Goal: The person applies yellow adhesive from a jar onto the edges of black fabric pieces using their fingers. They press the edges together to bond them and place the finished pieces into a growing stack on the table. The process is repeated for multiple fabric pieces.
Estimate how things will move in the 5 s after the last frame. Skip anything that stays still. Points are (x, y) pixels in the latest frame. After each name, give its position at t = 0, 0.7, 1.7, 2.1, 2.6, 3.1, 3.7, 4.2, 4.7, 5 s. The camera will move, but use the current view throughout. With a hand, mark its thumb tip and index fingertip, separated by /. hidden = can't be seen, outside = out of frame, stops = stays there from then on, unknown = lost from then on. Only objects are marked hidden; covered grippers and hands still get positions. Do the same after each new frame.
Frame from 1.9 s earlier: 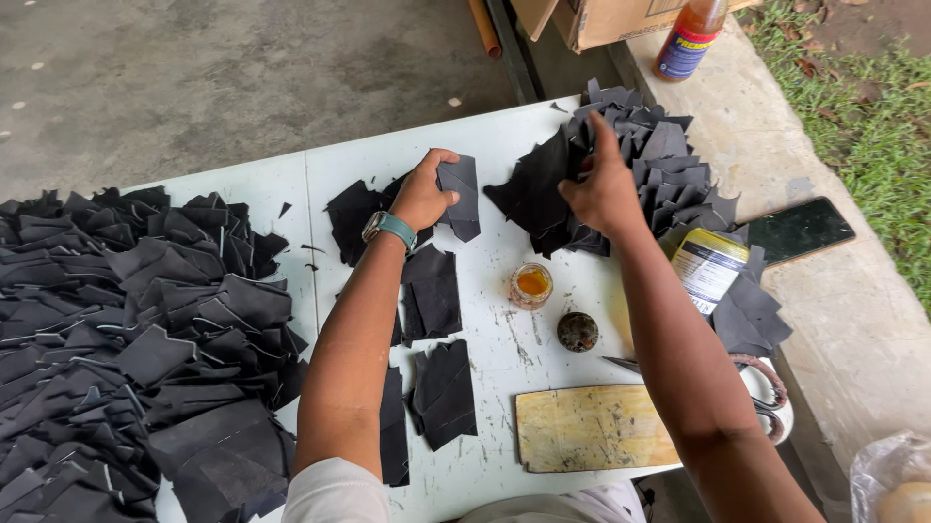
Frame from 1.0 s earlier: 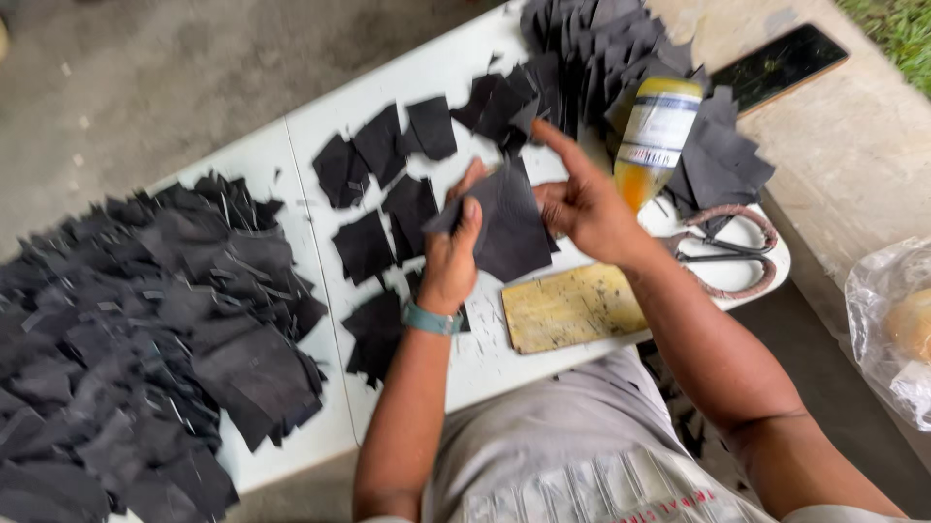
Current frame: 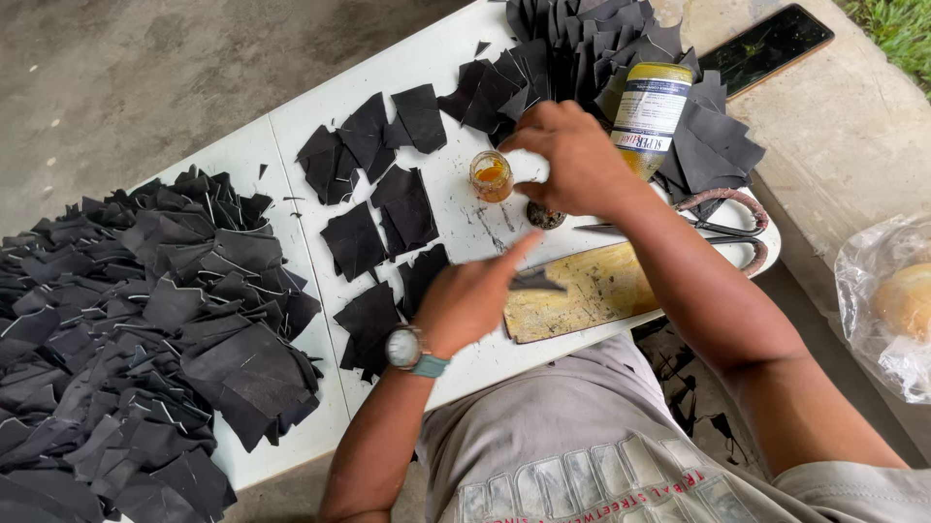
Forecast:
bunch of black fabric pieces: (527, 280) (449, 263) (449, 272) (437, 270) (427, 262) (427, 259) (429, 258) (430, 257) (419, 251) (401, 247)
left hand: (497, 282)/(530, 232) (449, 251)/(445, 225) (448, 266)/(450, 245) (439, 268)/(428, 245) (428, 262)/(433, 248) (428, 256)/(429, 242) (430, 255)/(419, 246) (430, 252)/(432, 243) (425, 271)/(421, 237) (424, 268)/(413, 239)
right hand: (521, 193)/(504, 150) (524, 211)/(509, 184) (508, 312)/(476, 264) (500, 239)/(487, 199) (500, 188)/(492, 169) (487, 322)/(448, 253) (482, 295)/(466, 246) (476, 323)/(459, 270) (474, 296)/(481, 213) (499, 186)/(497, 154)

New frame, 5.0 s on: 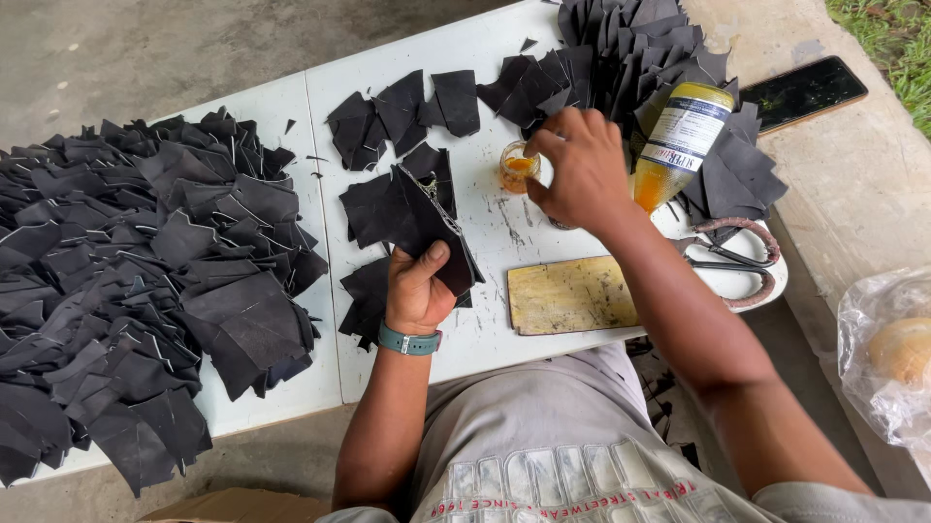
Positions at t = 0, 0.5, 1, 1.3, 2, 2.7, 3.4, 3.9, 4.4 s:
bunch of black fabric pieces: (422, 222) (422, 223) (423, 224) (432, 225) (431, 218) (421, 216) (424, 216) (404, 214) (411, 220)
left hand: (442, 247)/(434, 217) (446, 246)/(438, 216) (443, 247)/(439, 217) (456, 250)/(446, 209) (447, 240)/(444, 219) (440, 231)/(433, 210) (444, 241)/(441, 213) (424, 231)/(409, 209) (429, 236)/(422, 214)
right hand: (525, 178)/(529, 147) (515, 187)/(512, 163) (494, 185)/(494, 160) (483, 236)/(466, 162) (495, 291)/(472, 230) (491, 329)/(471, 286) (493, 322)/(480, 280) (509, 187)/(512, 157) (487, 209)/(483, 175)

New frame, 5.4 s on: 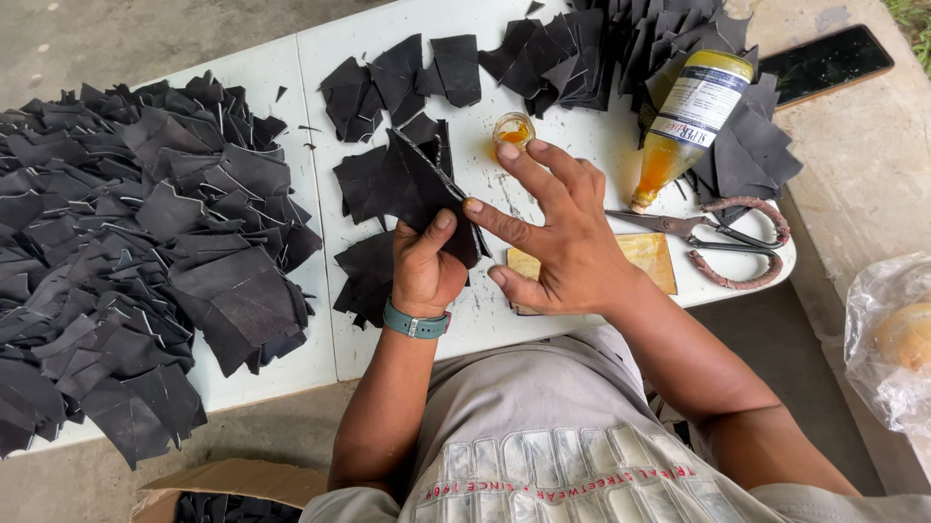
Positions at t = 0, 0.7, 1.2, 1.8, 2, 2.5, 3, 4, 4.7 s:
bunch of black fabric pieces: (425, 193) (427, 193) (424, 193) (428, 206) (434, 210) (454, 233) (399, 213) (439, 132) (490, 97)
bunch of black fabric pieces: (521, 60) (521, 60) (521, 60) (521, 60) (521, 60) (521, 60) (521, 60) (521, 60) (531, 8)
left hand: (449, 212)/(446, 187) (449, 208)/(446, 186) (443, 210)/(439, 184) (454, 230)/(449, 211) (455, 241)/(458, 227) (464, 259)/(476, 238) (415, 226)/(419, 221) (466, 155)/(419, 118) (442, 143)/(409, 118)
right hand: (497, 282)/(480, 224) (503, 278)/(477, 221) (515, 303)/(487, 256) (506, 316)/(489, 261) (507, 303)/(489, 247) (520, 272)/(500, 207) (588, 192)/(616, 120) (535, 61)/outside (552, 28)/outside

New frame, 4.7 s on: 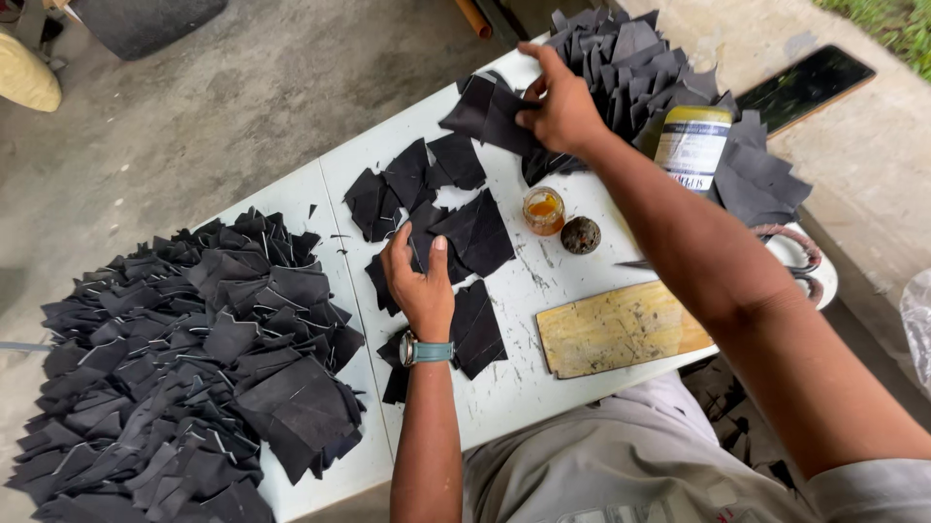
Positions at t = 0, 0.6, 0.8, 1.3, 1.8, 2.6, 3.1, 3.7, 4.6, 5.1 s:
bunch of black fabric pieces: (492, 116) (455, 192) (455, 206) (462, 249) (489, 207) (454, 255) (576, 330) (454, 285) (441, 286) (441, 287)
left hand: (442, 241)/(410, 225) (440, 227)/(430, 190) (414, 240)/(447, 201) (429, 251)/(448, 219) (440, 250)/(445, 266) (419, 292)/(449, 245) (543, 327)/(551, 325) (465, 290)/(459, 270) (448, 292)/(451, 285) (447, 299)/(452, 289)
right hand: (517, 122)/(518, 43) (500, 196)/(500, 125) (496, 212)/(506, 160) (501, 248)/(496, 181) (531, 215)/(551, 136) (491, 255)/(505, 193) (529, 234)/(519, 197) (533, 242)/(526, 209) (540, 233)/(530, 198) (535, 242)/(526, 208)

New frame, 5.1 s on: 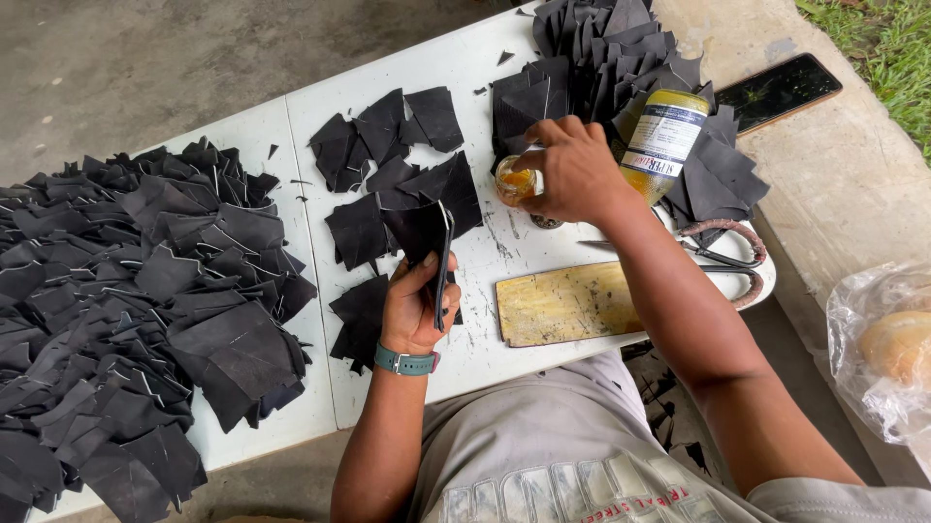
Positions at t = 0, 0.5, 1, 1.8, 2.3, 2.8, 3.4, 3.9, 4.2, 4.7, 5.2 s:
bunch of black fabric pieces: (425, 244) (455, 249) (447, 249) (430, 246) (430, 246) (435, 243) (424, 241) (422, 237) (421, 236) (417, 237) (407, 237)
left hand: (429, 258)/(435, 248) (460, 256)/(464, 245) (455, 257)/(460, 247) (438, 255)/(441, 249) (437, 256)/(441, 248) (442, 251)/(446, 240) (441, 255)/(433, 222) (441, 257)/(436, 225) (438, 255)/(434, 225) (438, 262)/(438, 232) (422, 258)/(417, 238)
right hand: (525, 212)/(520, 176) (530, 278)/(502, 228) (513, 276)/(490, 225) (521, 219)/(506, 189) (513, 200)/(509, 173) (499, 305)/(465, 254) (484, 294)/(493, 220) (491, 331)/(469, 277) (484, 342)/(472, 284) (474, 308)/(449, 242) (523, 203)/(511, 176)

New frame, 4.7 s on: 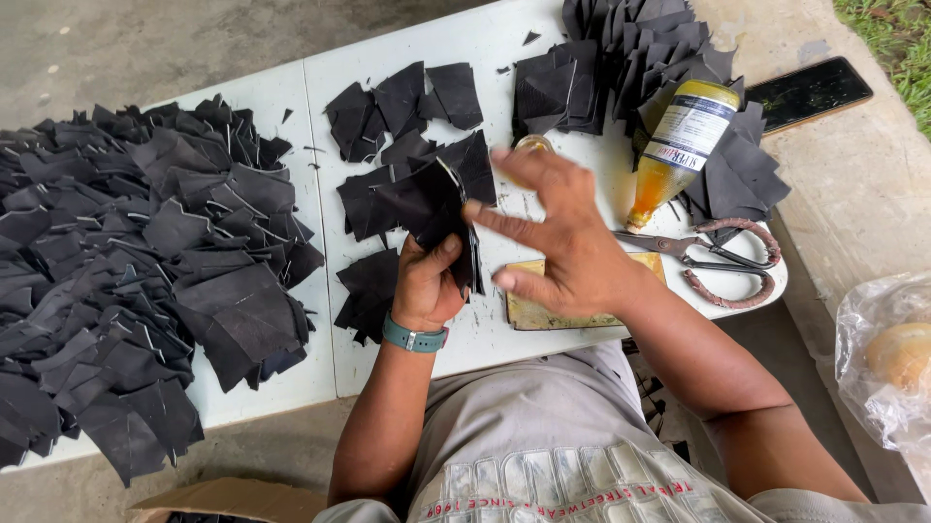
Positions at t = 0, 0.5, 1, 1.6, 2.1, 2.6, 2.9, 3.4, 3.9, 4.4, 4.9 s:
bunch of black fabric pieces: (435, 212) (424, 212) (426, 206) (432, 204) (437, 220) (431, 210) (432, 210) (443, 235) (459, 241) (455, 236) (440, 198)
left hand: (455, 239)/(456, 209) (438, 234)/(434, 214) (443, 225)/(442, 207) (449, 222)/(445, 193) (457, 236)/(456, 211) (450, 227)/(448, 200) (452, 229)/(449, 201) (457, 258)/(460, 240) (466, 264)/(462, 214) (462, 254)/(463, 214) (450, 218)/(452, 184)
right hand: (497, 283)/(475, 215) (541, 188)/(531, 160) (539, 266)/(499, 210) (514, 321)/(492, 271) (502, 282)/(492, 234) (506, 340)/(491, 298) (494, 345)/(474, 293) (507, 297)/(492, 236) (516, 264)/(498, 194) (504, 281)/(487, 215) (522, 343)/(491, 288)

